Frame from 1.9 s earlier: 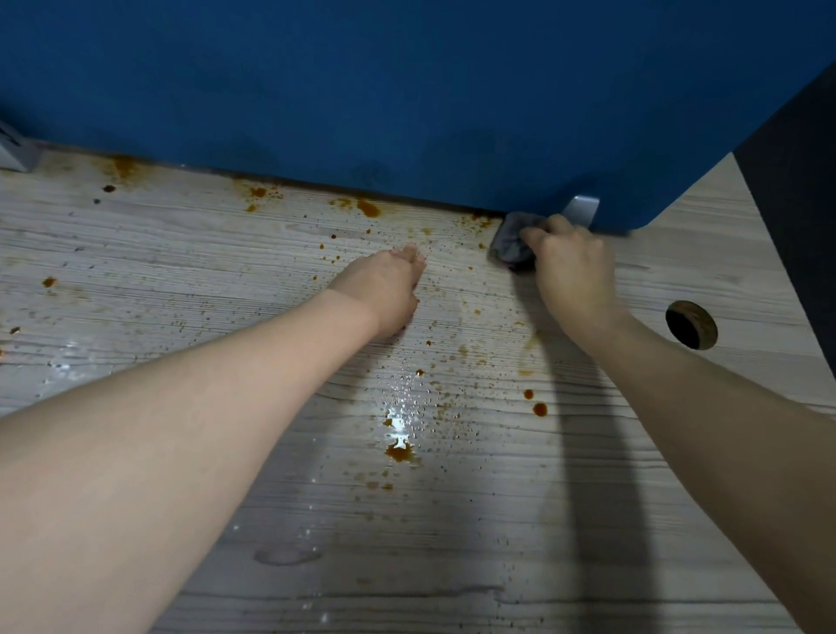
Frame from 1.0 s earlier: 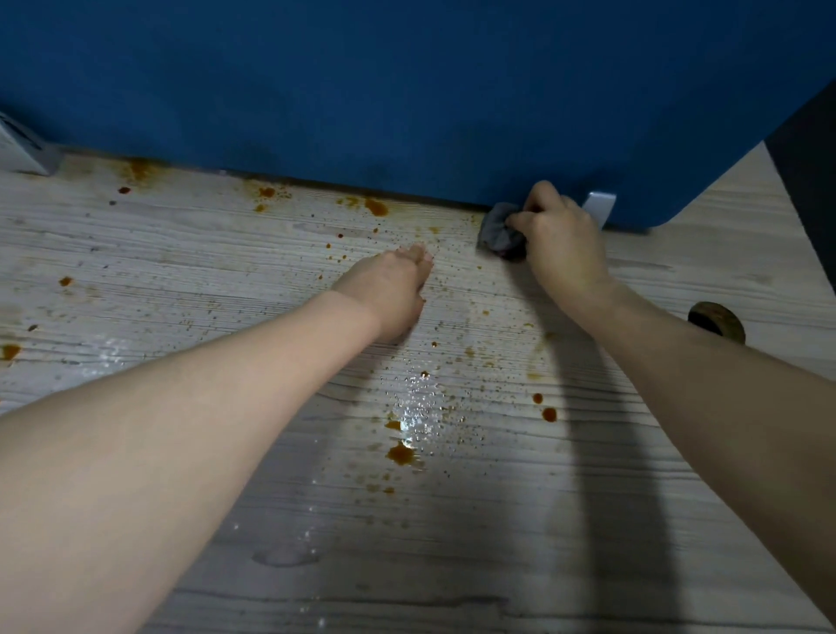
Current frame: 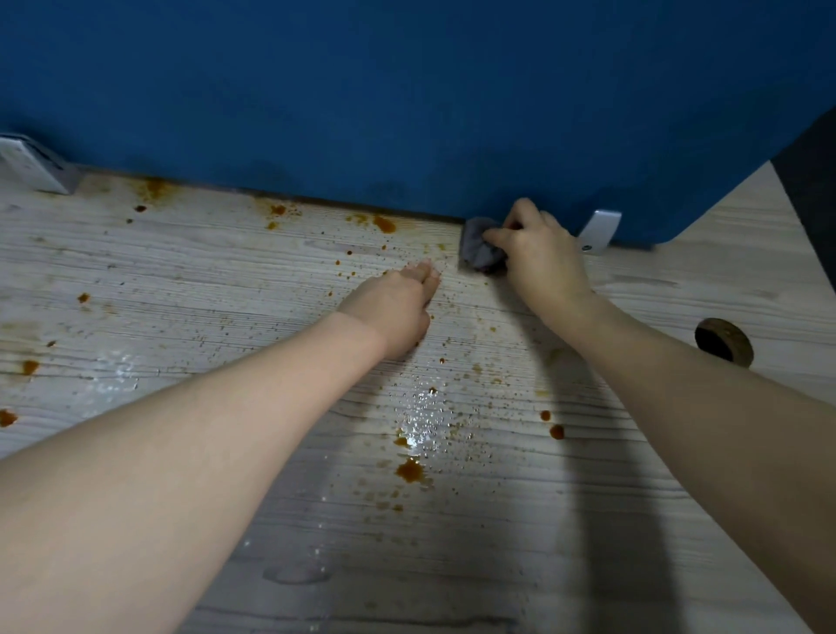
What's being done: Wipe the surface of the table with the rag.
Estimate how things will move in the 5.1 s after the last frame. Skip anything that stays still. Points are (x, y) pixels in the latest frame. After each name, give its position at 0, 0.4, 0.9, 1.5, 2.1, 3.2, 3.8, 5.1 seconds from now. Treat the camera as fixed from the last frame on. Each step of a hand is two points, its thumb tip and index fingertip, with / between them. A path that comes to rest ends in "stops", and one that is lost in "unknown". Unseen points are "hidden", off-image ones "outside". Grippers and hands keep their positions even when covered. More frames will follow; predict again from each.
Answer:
gray rag with black trim: (494, 247) (477, 243) (493, 249) (562, 269) (598, 277) (559, 355) (541, 336) (500, 279)
left hand: (423, 297)/(441, 252) (425, 298)/(441, 255) (426, 300)/(441, 255) (416, 297)/(440, 252) (420, 301)/(439, 256) (454, 333)/(454, 275) stops
right hand: (502, 241)/(497, 229) (486, 236)/(482, 226) (506, 246)/(489, 229) (573, 289)/(551, 251) (605, 289)/(587, 252) (525, 351)/(521, 300) (510, 326)/(517, 290) (469, 274)/(469, 238)

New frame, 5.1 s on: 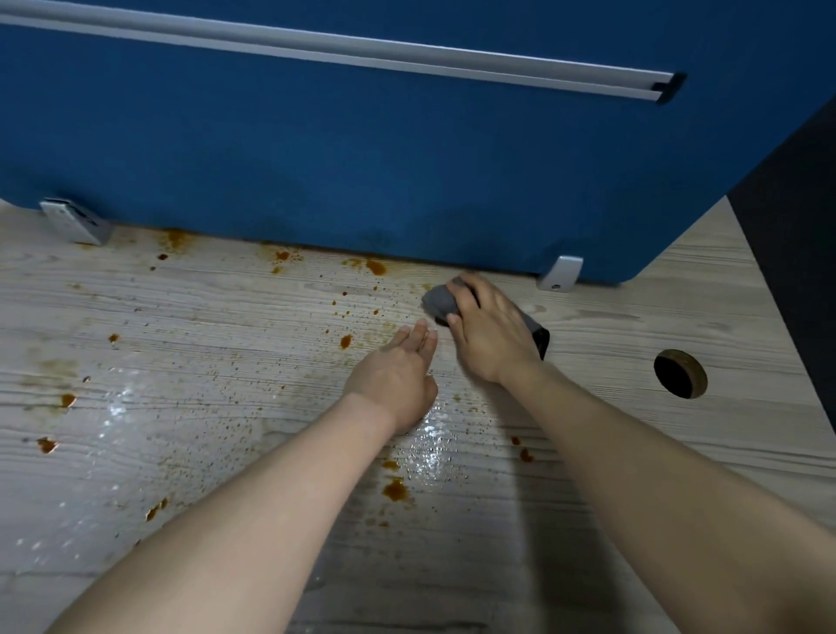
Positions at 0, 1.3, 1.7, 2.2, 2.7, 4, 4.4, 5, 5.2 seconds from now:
gray rag with black trim: (478, 316) (556, 432) (544, 446) (544, 439) (559, 395) (586, 576) (599, 561) (607, 490) (582, 511)
left hand: (436, 365)/(436, 315) (430, 416)/(453, 357) (432, 420)/(457, 359) (431, 419)/(457, 358) (430, 421)/(456, 358) (567, 516)/(555, 507) (490, 487)/(495, 420) (477, 502)/(474, 429) (478, 501)/(473, 429)
right hand: (450, 312)/(451, 279) (532, 415)/(536, 370) (512, 440)/(521, 388) (508, 440)/(517, 385) (524, 387)/(541, 338) (584, 551)/(600, 522) (556, 519)/(585, 456) (552, 462)/(579, 411) (531, 498)/(545, 434)

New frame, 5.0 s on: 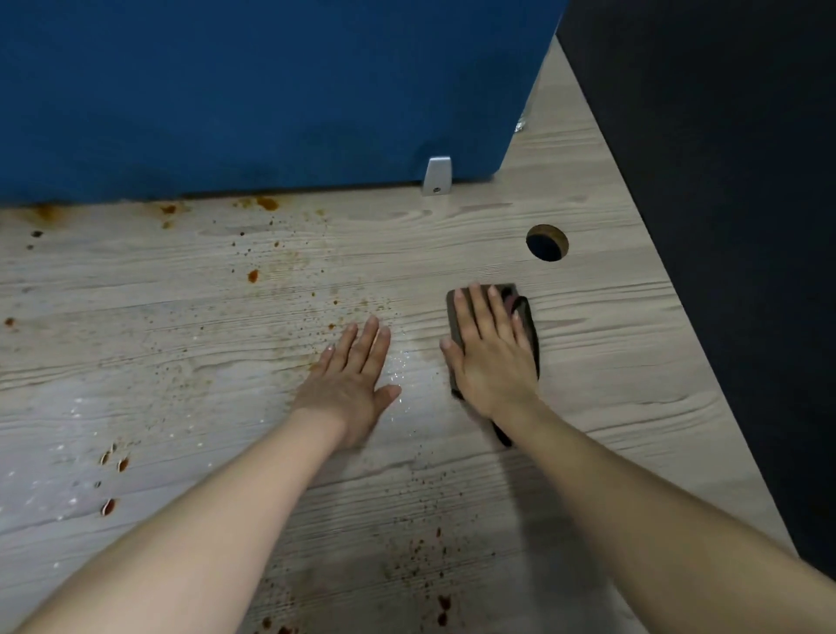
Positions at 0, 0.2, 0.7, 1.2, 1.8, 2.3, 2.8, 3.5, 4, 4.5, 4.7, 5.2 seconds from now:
gray rag with black trim: (492, 340) (475, 360) (480, 347) (460, 372) (429, 354) (405, 327) (398, 306) (383, 256) (389, 309) (399, 402) (405, 397) (415, 377)
left hand: (396, 378)/(384, 323) (397, 377)/(383, 323) (398, 377)/(384, 324) (400, 376)/(383, 321) (292, 338)/(285, 295) (290, 342)/(280, 298) (291, 343)/(280, 298) (291, 344)/(280, 299) (289, 342)/(281, 298) (342, 343)/(350, 295) (429, 369)/(406, 327) (447, 365)/(437, 316)
right hand: (448, 330)/(464, 286) (434, 360)/(440, 310) (439, 348)/(447, 298) (414, 377)/(428, 321) (379, 354)/(396, 301) (355, 331)/(371, 279) (347, 309)/(363, 259) (333, 257)/(350, 216) (343, 309)/(349, 267) (367, 388)/(360, 348) (474, 374)/(459, 361) (546, 417)/(546, 389)

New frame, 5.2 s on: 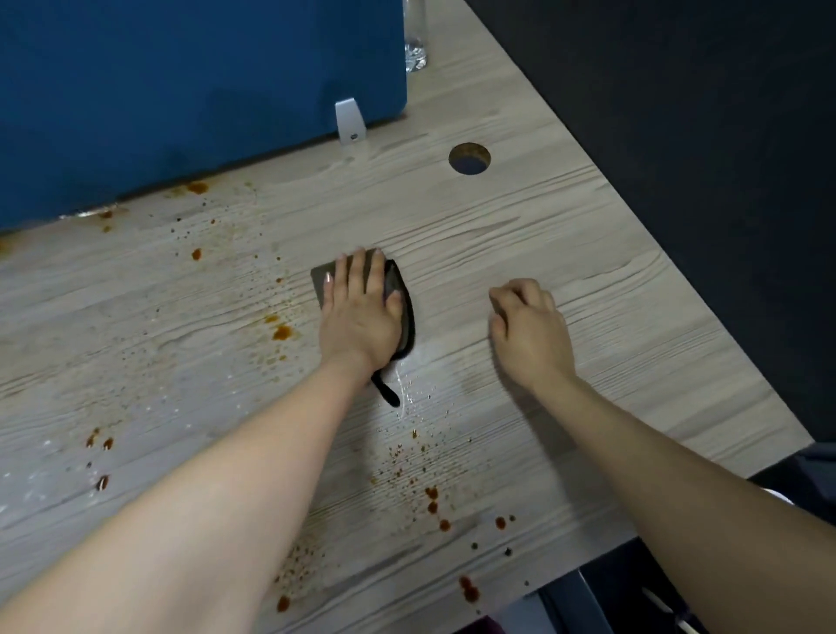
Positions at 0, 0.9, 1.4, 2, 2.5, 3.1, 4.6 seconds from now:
gray rag with black trim: (367, 307) (449, 353) (506, 382) (532, 410) (565, 442) (546, 445) (466, 552)
left hand: (393, 288)/(374, 246) (479, 340)/(477, 287) (530, 376)/(536, 318) (559, 410)/(574, 351) (590, 439)/(611, 382) (578, 440)/(580, 378) (497, 546)/(500, 479)
right hand: (495, 311)/(493, 289) (553, 336)/(555, 312) (595, 360)/(596, 336) (637, 397)/(639, 370) (663, 423)/(667, 396) (671, 442)/(669, 415) (584, 503)/(583, 473)

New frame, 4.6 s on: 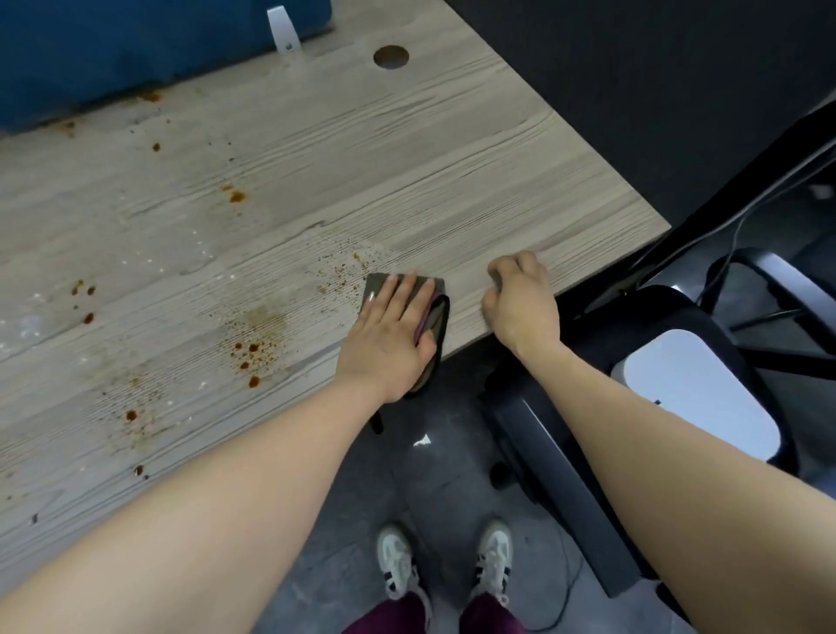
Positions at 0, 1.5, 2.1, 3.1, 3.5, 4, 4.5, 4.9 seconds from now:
gray rag with black trim: (402, 331) (407, 323) (397, 287) (375, 272) (354, 263) (358, 286) (372, 330) (359, 341)
left hand: (427, 322)/(424, 269) (431, 301)/(411, 257) (420, 268)/(405, 224) (400, 254)/(381, 210) (379, 244)/(355, 203) (382, 266)/(355, 227) (398, 311)/(367, 268) (382, 324)/(355, 279)
right hand: (495, 288)/(496, 272) (490, 295)/(492, 281) (456, 261)/(453, 238) (446, 247)/(448, 239) (447, 251)/(446, 238) (450, 254)/(443, 231) (455, 253)/(443, 233) (452, 283)/(437, 247)

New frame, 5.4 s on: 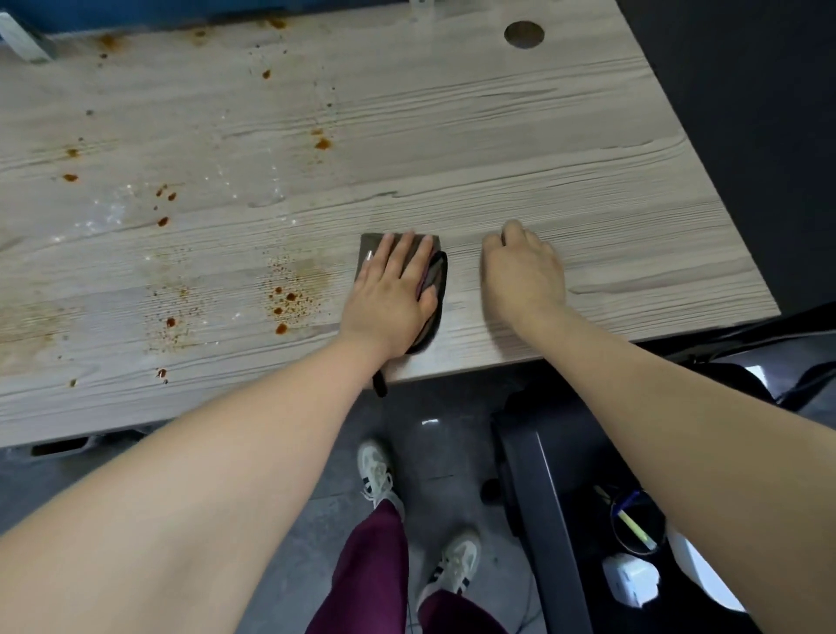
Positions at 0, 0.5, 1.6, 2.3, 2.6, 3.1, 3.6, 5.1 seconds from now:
gray rag with black trim: (401, 292) (403, 189) (381, 183) (365, 139) (379, 168) (361, 111) (351, 65) (297, 50)
left hand: (430, 281)/(423, 231) (431, 178)/(427, 134) (403, 174)/(398, 127) (387, 124)/(372, 86) (401, 158)/(391, 115) (382, 97)/(372, 60) (373, 45)/(363, 7) (309, 24)/(299, 5)
right hand: (509, 267)/(497, 241) (482, 189)/(477, 176) (449, 153)/(444, 139) (444, 146)/(439, 130) (437, 134)/(432, 124) (428, 97)/(421, 94) (416, 63)/(409, 60) (390, 37)/(386, 41)

